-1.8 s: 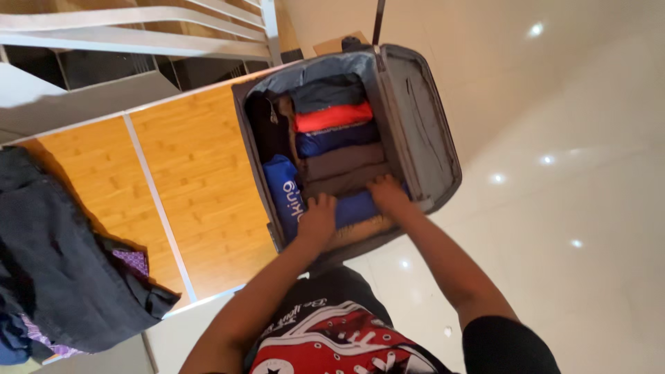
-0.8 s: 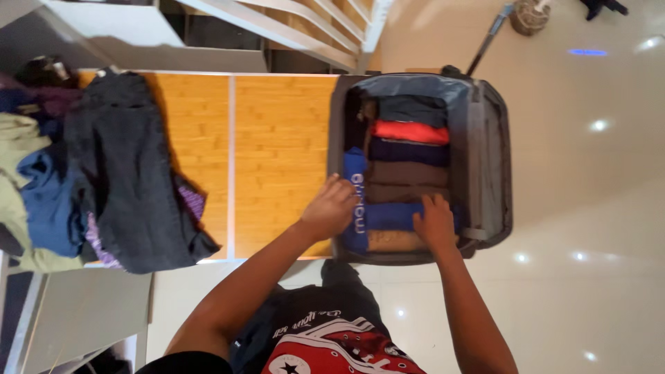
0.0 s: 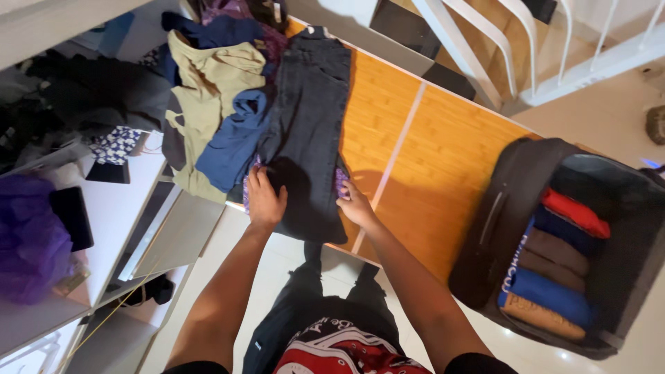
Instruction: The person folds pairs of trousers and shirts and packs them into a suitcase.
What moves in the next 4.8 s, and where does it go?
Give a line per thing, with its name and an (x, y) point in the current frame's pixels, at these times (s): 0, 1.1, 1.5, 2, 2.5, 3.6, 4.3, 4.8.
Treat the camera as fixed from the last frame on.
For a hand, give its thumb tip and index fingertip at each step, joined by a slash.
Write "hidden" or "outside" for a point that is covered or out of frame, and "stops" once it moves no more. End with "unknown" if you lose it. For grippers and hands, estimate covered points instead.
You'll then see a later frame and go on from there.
black jeans: (310, 140) (365, 184) (422, 213) (487, 227) (435, 184) (427, 202) (416, 211) (416, 198)
left hand: (284, 187)/(263, 165) (330, 209)/(351, 197) (379, 182)/(397, 205) (466, 202)/(468, 185) (445, 117)/(455, 92) (381, 219)/(377, 207) (354, 272)/(357, 272) (344, 279)/(345, 274)
right hand: (338, 200)/(344, 181) (430, 162)/(401, 153) (463, 223)/(457, 198) (487, 290)/(477, 250) (440, 211)/(442, 199) (440, 228)/(423, 227) (414, 257)/(414, 262) (423, 246)/(421, 246)

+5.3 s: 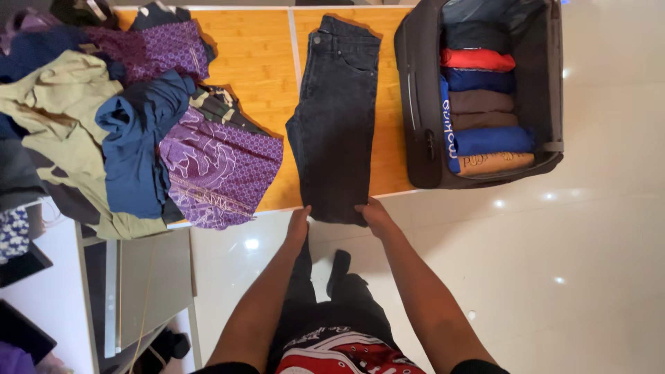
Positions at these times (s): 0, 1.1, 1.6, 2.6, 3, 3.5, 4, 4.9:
black jeans: (336, 130) (354, 140) (362, 170) (351, 223) (336, 242) (327, 224) (338, 231) (341, 231)
left hand: (311, 204)/(310, 208) (328, 182)/(335, 183) (343, 214)/(346, 202) (333, 293)/(353, 298) (301, 372)/(305, 356) (303, 367)/(305, 357) (311, 360)/(317, 337) (319, 343)/(316, 340)
right hand: (356, 205)/(355, 197) (341, 254)/(338, 231) (356, 265)/(350, 249) (337, 354)/(330, 317) outside/(320, 356) outside/(334, 358) (354, 373)/(355, 353) outside/(365, 372)

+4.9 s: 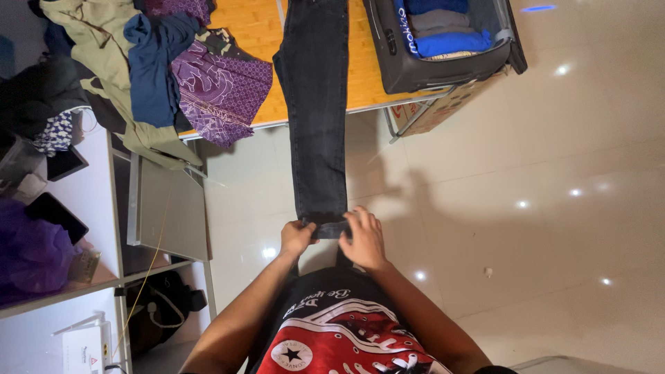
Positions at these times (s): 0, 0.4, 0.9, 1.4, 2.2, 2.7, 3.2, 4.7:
black jeans: (316, 99) (327, 96) (327, 102) (325, 98) (317, 85) (312, 78) (317, 79) (328, 65)
left hand: (313, 222)/(312, 226) (321, 227)/(310, 211) (328, 217)/(327, 215) (325, 227)/(327, 212) (332, 209)/(329, 193) (328, 202)/(325, 190) (327, 199)/(327, 182) (335, 163)/(332, 149)
right hand: (344, 231)/(346, 214) (342, 234)/(335, 222) (345, 239)/(341, 213) (338, 226)/(337, 213) (342, 213)/(339, 192) (335, 205)/(333, 187) (334, 205)/(335, 189) (345, 155)/(345, 144)

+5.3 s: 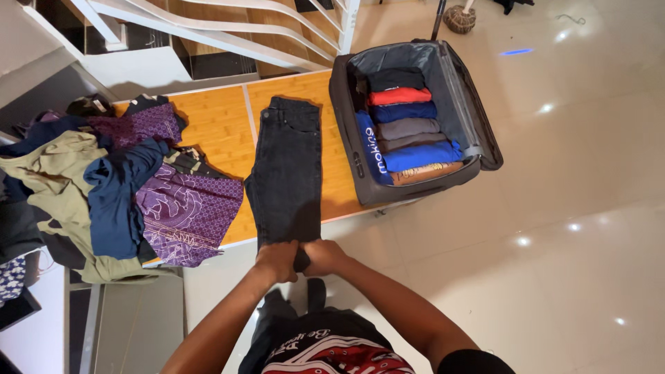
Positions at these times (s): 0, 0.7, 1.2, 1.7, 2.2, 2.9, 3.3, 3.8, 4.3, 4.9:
black jeans: (287, 177) (285, 176) (285, 170) (279, 168) (279, 164) (289, 162) (289, 171) (292, 174) (291, 180) (291, 181)
left hand: (294, 282)/(293, 255) (286, 253)/(294, 229) (286, 251)/(291, 226) (283, 241)/(283, 225) (280, 230)/(283, 210) (286, 218)/(290, 202) (283, 239)/(291, 213) (283, 238)/(286, 216) (279, 244)/(282, 223) (275, 243)/(283, 211)
right hand: (309, 276)/(302, 253) (305, 257)/(297, 235) (304, 245)/(301, 224) (295, 240)/(295, 216) (293, 237)/(291, 206) (302, 229)/(300, 201) (301, 237)/(299, 219) (297, 239)/(297, 213) (296, 246)/(295, 218) (297, 231)/(296, 217)

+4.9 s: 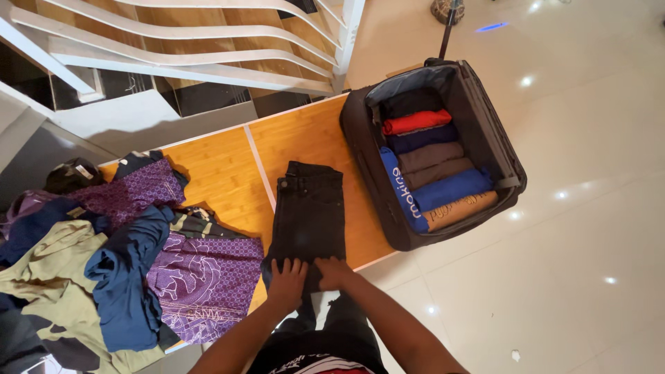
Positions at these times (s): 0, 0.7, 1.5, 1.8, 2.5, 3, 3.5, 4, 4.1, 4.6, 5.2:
black jeans: (306, 229) (310, 227) (304, 222) (300, 221) (303, 220) (304, 213) (304, 228) (302, 233) (314, 219) (424, 177) (444, 168)
left hand: (301, 302)/(304, 264) (298, 289)/(307, 256) (299, 263)/(306, 237) (300, 260)/(301, 234) (300, 250)/(302, 230) (302, 224)/(306, 203) (290, 238)/(304, 220) (289, 235)/(308, 215) (303, 215)/(305, 183) (427, 180)/(428, 139) (436, 184)/(448, 151)
right hand: (322, 284)/(317, 266) (323, 273)/(318, 254) (321, 263)/(314, 236) (318, 263)/(312, 232) (318, 252)/(316, 219) (318, 223)/(320, 207) (311, 240)/(317, 226) (308, 243)/(307, 224) (318, 233)/(317, 218) (414, 195)/(418, 194) (461, 182)/(465, 163)

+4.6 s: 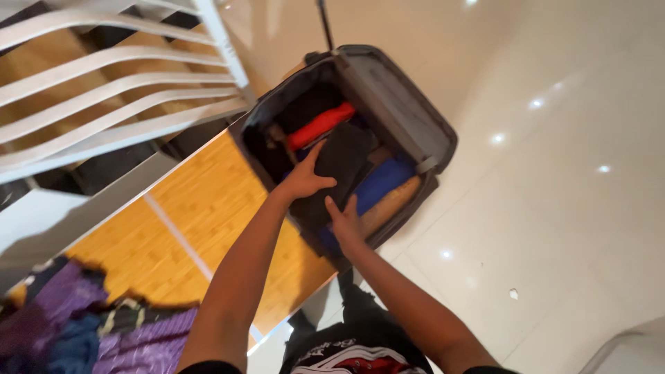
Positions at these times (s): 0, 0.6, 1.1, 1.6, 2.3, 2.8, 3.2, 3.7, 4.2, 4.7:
black jeans: (335, 175) (359, 153) (356, 159) (354, 161) (357, 150) stops
slate blue shirt: (75, 348) (75, 348) (75, 348) (75, 348) (75, 348) (75, 348) (85, 373) (132, 335) (206, 303) (207, 279)
left hand: (332, 181)/(322, 136) (356, 173)/(360, 134) (358, 178)/(345, 150) (363, 195)/(349, 167) (279, 216)/(267, 191) (144, 358)/(114, 352) outside (174, 362)/(159, 358) (166, 341)/(212, 311) (158, 297)/(170, 275)
right hand: (327, 199)/(337, 192) (374, 166)/(371, 146) (376, 175)/(365, 145) (376, 177)/(368, 146) (322, 181)/(315, 157) (195, 299)/(173, 287) (177, 346)/(151, 343) (172, 320)/(171, 310) (218, 318)/(198, 301) (248, 325)/(262, 310)

